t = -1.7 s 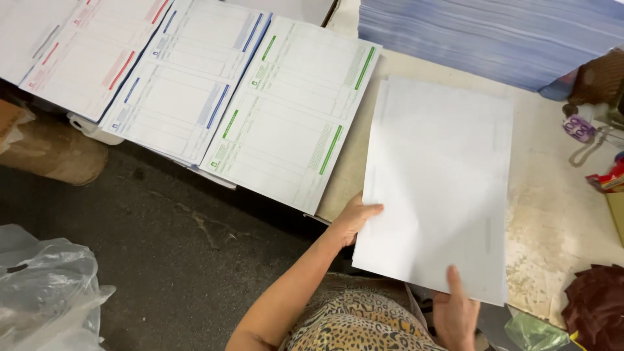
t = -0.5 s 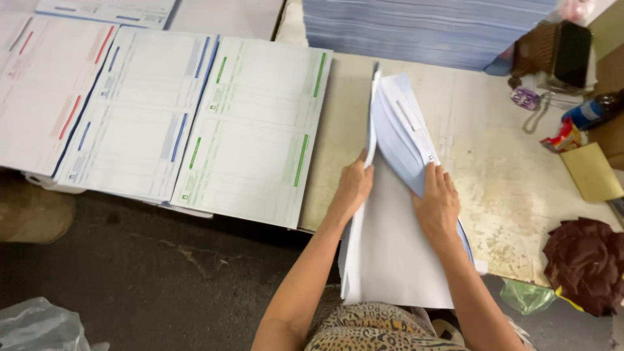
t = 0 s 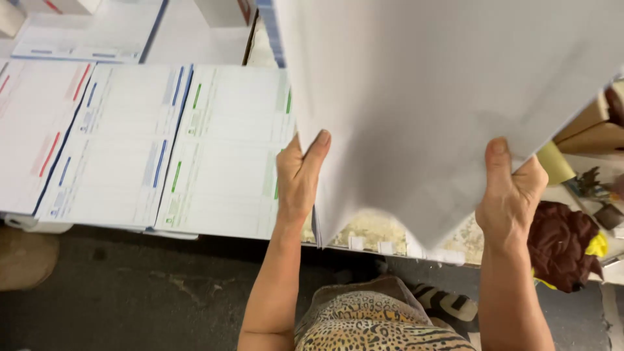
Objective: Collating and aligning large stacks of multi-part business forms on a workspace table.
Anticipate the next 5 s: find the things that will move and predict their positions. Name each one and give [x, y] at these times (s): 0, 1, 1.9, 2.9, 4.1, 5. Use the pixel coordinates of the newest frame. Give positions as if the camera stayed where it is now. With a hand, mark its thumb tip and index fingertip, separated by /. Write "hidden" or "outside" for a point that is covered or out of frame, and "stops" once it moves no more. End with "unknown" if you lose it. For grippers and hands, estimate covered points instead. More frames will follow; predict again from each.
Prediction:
stack of black-printed multi-part forms: [424, 107] [432, 125] [393, 188] [396, 161] [425, 131] [416, 212]
left hand: [325, 135]/[327, 158] [307, 166]/[302, 150] [349, 162]/[349, 143] [335, 160]/[335, 144] [321, 153]/[315, 146] [361, 189]/[361, 156]
right hand: [496, 149]/[479, 155] [480, 153]/[498, 131] [423, 172]/[436, 146] [449, 155]/[447, 152] [468, 163]/[476, 157] [496, 260]/[495, 251]

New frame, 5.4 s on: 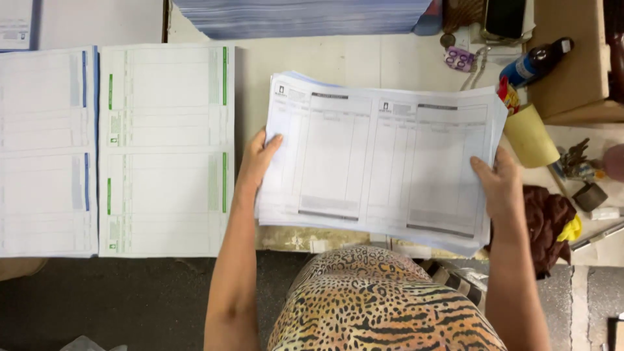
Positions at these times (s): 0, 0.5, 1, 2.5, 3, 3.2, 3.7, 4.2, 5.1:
stack of black-printed multi-part forms: [378, 163] [388, 162] [387, 143] [377, 156] [358, 167] [354, 168] [346, 136] [357, 150] [351, 155]
left hand: [284, 140]/[281, 132] [273, 159]/[275, 155] [232, 178]/[229, 172] [294, 155]/[304, 134] [296, 189]/[289, 144] [279, 185]/[256, 154] [217, 166]/[227, 167] [203, 178]/[188, 162] [217, 191]/[196, 165]
right hand: [474, 162]/[481, 144] [493, 173]/[488, 166] [528, 163]/[533, 159] [450, 158]/[449, 143] [414, 186]/[437, 138] [437, 166]/[445, 143] [499, 141]/[485, 154] [529, 172]/[541, 154] [490, 151]/[505, 133]

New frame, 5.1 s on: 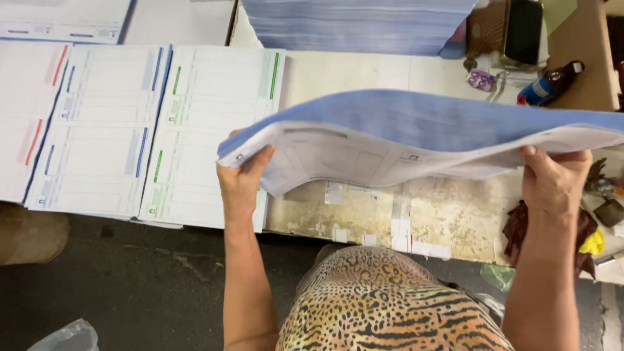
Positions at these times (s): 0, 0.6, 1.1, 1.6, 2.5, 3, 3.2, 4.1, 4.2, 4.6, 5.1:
stack of black-printed multi-part forms: [400, 139] [398, 139] [396, 143] [362, 155] [359, 155] [357, 148] [355, 144] [351, 150] [351, 151] [347, 152] [345, 151]
left hand: [273, 160]/[258, 136] [266, 154]/[259, 140] [272, 164]/[261, 134] [274, 149]/[267, 138] [401, 234]/[408, 207] [399, 201]/[399, 201] [400, 195]/[399, 197] [420, 218]/[423, 188] [431, 229]/[432, 190] [413, 200]/[411, 194] [404, 190]/[397, 204]
right hand: [525, 148]/[539, 134] [518, 157]/[526, 145] [497, 163]/[507, 146] [439, 161]/[452, 148] [500, 204]/[477, 184] [510, 201]/[474, 185] [515, 201]/[479, 184] [514, 198]/[474, 180] [510, 194]/[474, 174] [519, 194]/[483, 179] [518, 191]/[481, 180]

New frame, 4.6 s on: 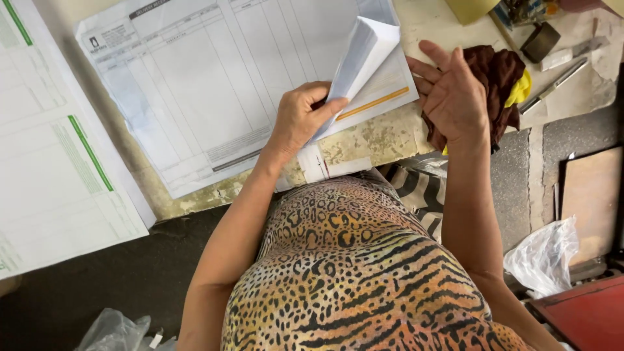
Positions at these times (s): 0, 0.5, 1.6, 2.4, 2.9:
stack of black-printed multi-part forms: [246, 66] [243, 67] [290, 88] [295, 106] [267, 65]
left hand: [344, 101]/[341, 95] [331, 92]/[330, 111] [164, 106]/[144, 95] [184, 120]/[161, 100] [139, 141]/[125, 129]
right hand: [460, 52]/[419, 45] [460, 47]/[417, 47] [412, 61]/[416, 49] [398, 73]/[403, 57] [407, 51]/[415, 43]

